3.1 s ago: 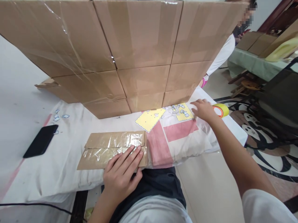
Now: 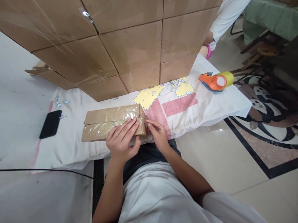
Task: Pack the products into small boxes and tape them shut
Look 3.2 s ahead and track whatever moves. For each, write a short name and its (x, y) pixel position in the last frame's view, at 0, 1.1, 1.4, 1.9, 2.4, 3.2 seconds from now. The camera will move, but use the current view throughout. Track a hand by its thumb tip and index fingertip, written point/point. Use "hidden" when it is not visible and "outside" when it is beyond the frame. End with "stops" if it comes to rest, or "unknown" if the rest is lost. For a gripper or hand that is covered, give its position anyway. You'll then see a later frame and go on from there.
small taped cardboard box: (115, 123) (115, 123) (115, 123) (115, 125) (160, 91) (211, 52)
small white label sticker: (146, 123) (145, 123) hidden hidden hidden (209, 59)
left hand: (137, 135)/(141, 123) (137, 135)/(140, 124) (137, 135)/(140, 124) (136, 140)/(140, 130) (147, 137)/(152, 132) (149, 134)/(152, 129)
right hand: (147, 124)/(145, 121) (146, 123)/(144, 123) (148, 124)/(144, 122) (140, 143)/(146, 105) unknown

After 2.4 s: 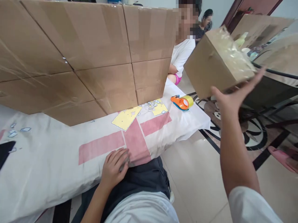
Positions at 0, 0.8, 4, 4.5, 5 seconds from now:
small taped cardboard box: (137, 112) (174, 83) stops
orange tape dispenser with yellow roll: (183, 102) (181, 107) (175, 113) stops
blue snack packet: hidden hidden (116, 153) (61, 117) (101, 134)
left hand: (124, 161)/(129, 155) (126, 158)/(130, 152) (82, 122)/(79, 117) unknown

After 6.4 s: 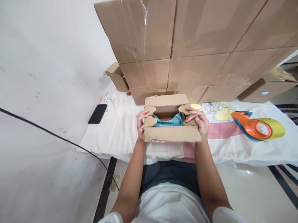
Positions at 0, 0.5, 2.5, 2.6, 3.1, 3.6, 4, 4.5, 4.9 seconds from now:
orange tape dispenser with yellow roll: (258, 127) (258, 127) (258, 127) (258, 127) (258, 127) (264, 127) (258, 123) (277, 152) (266, 175)
small cardboard box with torn flaps: (170, 120) (170, 120) (170, 115) (171, 118) (178, 118) (176, 120) (170, 120) (171, 124) (171, 124)
left hand: (142, 126)/(148, 117) (146, 124)/(148, 117) (147, 125)/(149, 117) (146, 124)/(146, 115) (180, 131)/(186, 120) (176, 130)/(180, 116) (172, 129)/(174, 116) (225, 175)/(231, 152) (233, 178)/(234, 160)
right hand: (197, 117)/(190, 113) (196, 117)/(190, 114) (191, 99)/(193, 91) (199, 100)/(196, 93) (222, 108)/(220, 104) (261, 123)/(261, 127) (259, 116)/(258, 116) (289, 160)/(275, 135) (264, 182)/(234, 146)

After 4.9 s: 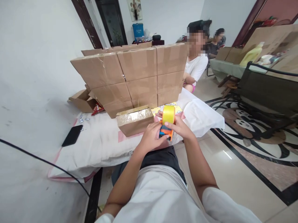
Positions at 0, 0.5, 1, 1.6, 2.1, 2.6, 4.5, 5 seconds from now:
orange tape dispenser with yellow roll: (168, 122) (166, 122) (167, 116) (161, 123) (163, 121) (158, 126) hidden (172, 117)
left hand: (168, 135)/(167, 126) (166, 131)/(168, 135) (164, 132)/(167, 137) (160, 136)/(164, 139) (154, 132)/(155, 142) (152, 133)/(155, 142) (154, 132)/(158, 143) (141, 128)/(144, 131)
right hand: (163, 123)/(157, 116) (161, 120)/(160, 121) (171, 104)/(169, 108) (162, 113)/(158, 114) (166, 117)/(165, 114) (164, 118)/(161, 122) unknown

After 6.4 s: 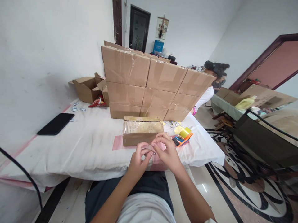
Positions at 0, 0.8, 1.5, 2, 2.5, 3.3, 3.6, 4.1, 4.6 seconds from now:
orange tape dispenser with yellow roll: (183, 136) (183, 136) (183, 136) (185, 137) (192, 130) stops
small cardboard box with torn flaps: (142, 131) (142, 131) (141, 128) (142, 127) (128, 128) (128, 126) (128, 128) (127, 129) (121, 129)
strip of clear tape: (152, 149) (139, 124) hidden hidden hidden hidden hidden hidden hidden
small white label sticker: hidden hidden hidden hidden hidden (183, 132) (160, 129) (151, 133) (143, 137)
left hand: (152, 152)/(148, 146) (137, 137)/(139, 130) (142, 140)/(140, 130) (140, 137)/(141, 129) (129, 140)/(130, 128) (130, 138)/(128, 126) (127, 139)/(126, 130) (125, 142)/(127, 133) (116, 148)/(112, 143)
right hand: (152, 142)/(152, 145) (140, 117)/(140, 119) (183, 124)/(184, 125) (192, 135)/(193, 134) unknown

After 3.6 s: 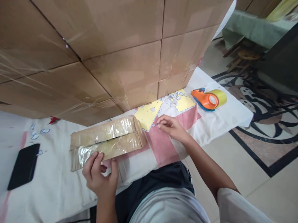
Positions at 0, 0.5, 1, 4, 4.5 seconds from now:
small cardboard box with torn flaps: (108, 141) (107, 145) (97, 148) hidden hidden
open empty cardboard box: (8, 107) (8, 107) (8, 107) outside outside
red snack packet: (54, 120) (54, 120) (54, 120) (38, 111) (44, 148)
small white label sticker: (154, 125) (143, 136) (133, 145) hidden hidden
left hand: (112, 158)/(101, 153) (110, 164)/(102, 160) (107, 169)/(95, 172) (32, 104)/outside (6, 188)/outside
right hand: (158, 126)/(159, 125) (141, 140)/(143, 134) (136, 164)/(131, 145) (12, 126)/(30, 123) (28, 165)/(32, 160)

